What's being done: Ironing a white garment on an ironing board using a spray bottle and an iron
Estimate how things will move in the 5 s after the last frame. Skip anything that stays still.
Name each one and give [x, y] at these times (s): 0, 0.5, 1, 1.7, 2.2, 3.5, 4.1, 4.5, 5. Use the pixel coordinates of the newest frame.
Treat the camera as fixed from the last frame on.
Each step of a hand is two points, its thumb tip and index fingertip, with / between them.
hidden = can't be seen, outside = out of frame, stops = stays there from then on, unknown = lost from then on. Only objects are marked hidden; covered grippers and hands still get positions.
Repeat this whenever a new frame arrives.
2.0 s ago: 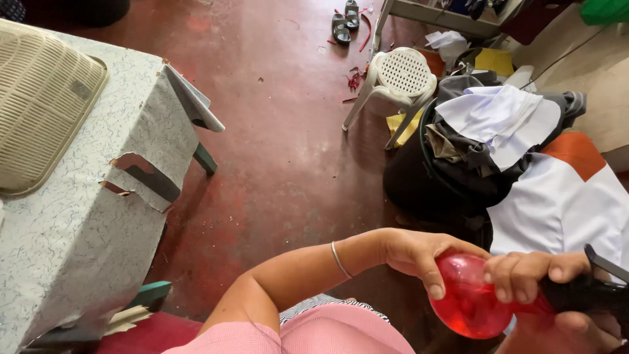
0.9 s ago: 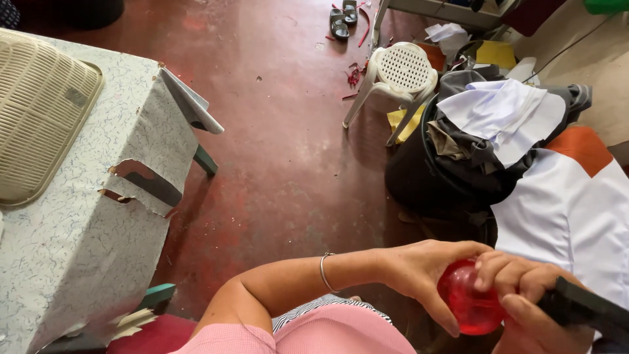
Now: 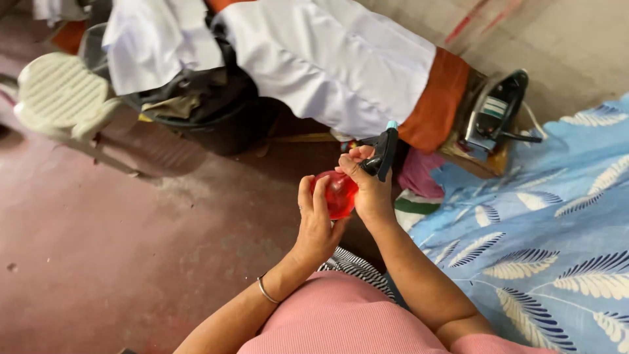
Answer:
red spray bottle with black trigger: [350, 182] [413, 134] [423, 126] [423, 119] [420, 117] [377, 78] [346, 62] [340, 64] [396, 132]
left hand: [350, 217]/[327, 177] [392, 170]/[396, 140] [389, 99]/[401, 79] [408, 118]/[415, 91] [403, 118]/[412, 90] [353, 72]/[348, 44] [327, 50]/[324, 28] [318, 27]/[314, 5] [351, 74]/[362, 57]
right hand: [342, 158]/[358, 151] [403, 121]/[421, 94] [418, 116]/[431, 96] [411, 109]/[413, 98] [409, 105]/[407, 95] [363, 67]/[358, 60] [331, 49]/[325, 40] [329, 55]/[320, 47] [388, 130]/[388, 113]

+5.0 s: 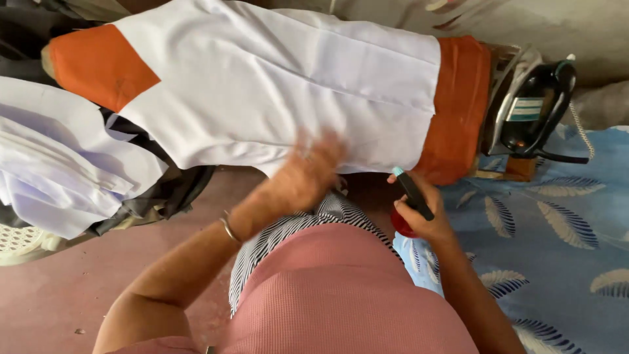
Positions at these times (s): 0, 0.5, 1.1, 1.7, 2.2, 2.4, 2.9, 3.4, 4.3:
red spray bottle with black trigger: [409, 209] [427, 220] [432, 204] [411, 190] [387, 188] [378, 187] [350, 184] [318, 182] [382, 205]
left hand: [340, 176]/[347, 148] [373, 164]/[385, 129] [391, 165]/[405, 138] [381, 177]/[383, 139] [363, 172]/[355, 134] [352, 171]/[340, 132] [324, 167]/[304, 131] [295, 166]/[271, 132] [336, 140]/[342, 105]
right hand: [398, 203]/[393, 181] [414, 211]/[412, 188] [421, 189]/[415, 168] [396, 177]/[389, 159] [370, 176]/[359, 159] [357, 174]/[346, 161] [328, 172]/[315, 160] [292, 170]/[280, 159] [365, 201]/[352, 179]

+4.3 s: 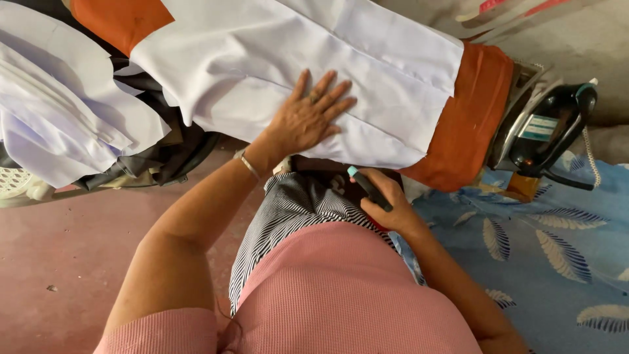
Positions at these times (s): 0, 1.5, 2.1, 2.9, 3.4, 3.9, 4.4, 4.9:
red spray bottle with black trigger: [378, 205] [325, 170] [406, 196] [427, 213] [450, 195] [454, 211] [439, 187] [394, 147]
white garment: [300, 74] [296, 65] [293, 66] [300, 63] [298, 69] [285, 71] stops
left hand: [343, 132]/[355, 98] [271, 105]/[254, 60] [356, 144]/[368, 108] [344, 199]/[362, 165] [344, 143]/[352, 106] [412, 178]/[428, 143] [401, 165]/[413, 127] [356, 130]/[359, 83]
right hand: [362, 198]/[353, 174] [309, 148]/[300, 126] [398, 174]/[401, 155] [414, 201]/[416, 177] [437, 181]/[440, 156] [441, 190]/[442, 169] [421, 168]/[417, 153] [370, 127]/[365, 117]

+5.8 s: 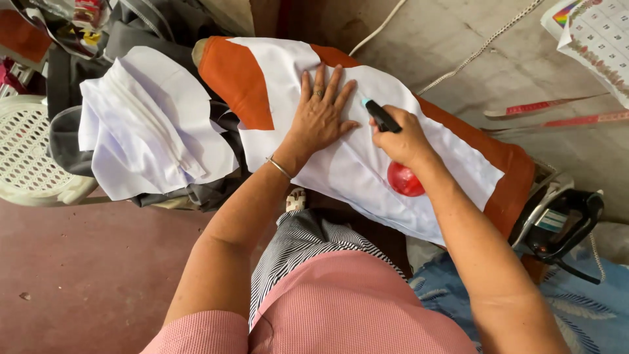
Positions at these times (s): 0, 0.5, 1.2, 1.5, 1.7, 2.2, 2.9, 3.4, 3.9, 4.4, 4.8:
red spray bottle with black trigger: [398, 158] [467, 145] [496, 283] [485, 271] [491, 271] [503, 275] stops
black and chrome iron: [557, 222] [557, 222] [557, 222] [557, 222] [557, 222] [557, 222] [564, 229] [514, 201] [479, 191] [446, 175] [466, 182]
white garment: [354, 143] [352, 146] [348, 135] [342, 133] [339, 136] [329, 124] [355, 148] [352, 140] stops
left hand: [361, 125]/[353, 81] [340, 107]/[325, 64] [393, 131]/[391, 94] [395, 134]/[396, 102] [391, 126]/[390, 113] [372, 78]/[376, 64] [414, 191]/[423, 178] [430, 205]/[432, 177] [410, 195]/[408, 160] [387, 178]/[379, 141] [386, 176]/[378, 140]
right hand: [378, 133]/[374, 126] [454, 128]/[466, 84] [494, 267]/[498, 277] [474, 260]/[485, 264] [469, 256]/[481, 261] [574, 273]/[580, 265] [591, 219]/[575, 223] [515, 201]/[533, 213] [476, 192]/[499, 195] [446, 175]/[469, 178] [462, 187]/[457, 154]

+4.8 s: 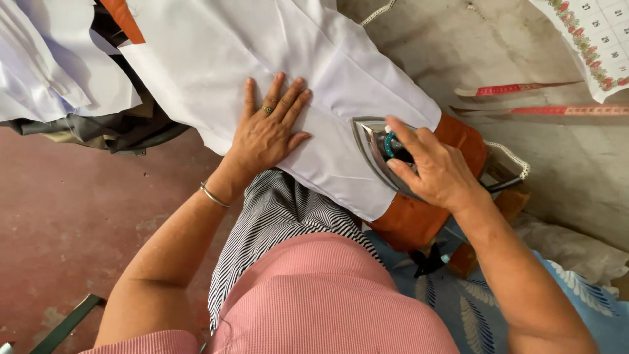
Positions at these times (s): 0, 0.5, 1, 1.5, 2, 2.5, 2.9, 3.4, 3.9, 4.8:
black and chrome iron: [396, 157] [402, 157] [458, 172] [431, 169] [426, 168] [355, 112] [363, 114] [362, 131] [361, 132] [324, 124]
left hand: [312, 137]/[309, 91] [328, 143]/[336, 110] [351, 175]/[363, 146] [348, 183]/[367, 147] [344, 172]/[352, 136] [291, 123]/[276, 74] [286, 117]/[265, 62] [287, 120]/[266, 60] [279, 108]/[258, 51] [249, 103]/[189, 21]
right hand: [392, 162]/[392, 122] [401, 162]/[413, 129] [465, 168]/[491, 129] [437, 170]/[442, 136] [427, 167]/[428, 135] [351, 99]/[345, 62] [367, 105]/[360, 69] [365, 134]/[359, 104] [366, 134]/[361, 102] [326, 124]/[318, 88]

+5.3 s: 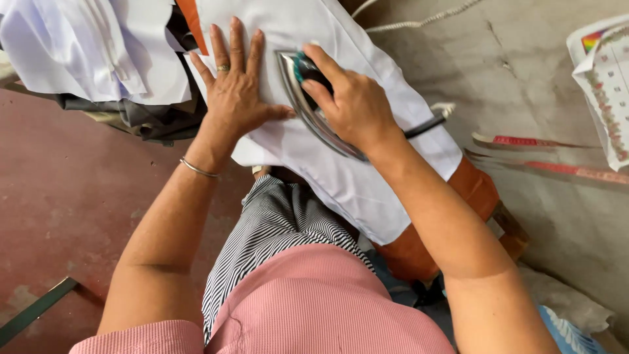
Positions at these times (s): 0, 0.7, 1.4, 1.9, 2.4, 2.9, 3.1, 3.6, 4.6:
black and chrome iron: [320, 100] [441, 199] [425, 165] [460, 219] [448, 176] [563, 255] [557, 273] [537, 256] [448, 199]
white garment: [319, 113] [319, 113] [319, 113] [274, 55] [287, 62] [342, 76] stops
left hand: [301, 115]/[257, 32] [359, 116]/[348, 69] [352, 113]/[340, 67] [292, 44]/outside [356, 137]/[366, 100] [371, 156]/[373, 114] [372, 157]/[376, 114] [372, 159]/[376, 116] [363, 148]/[363, 109]
right hand: [308, 84]/[307, 47] [443, 198]/[450, 173] [429, 162]/[435, 131] [469, 211]/[482, 185] [461, 164]/[469, 136] outside/[590, 258] outside/[603, 256] outside [458, 188]/[461, 181]

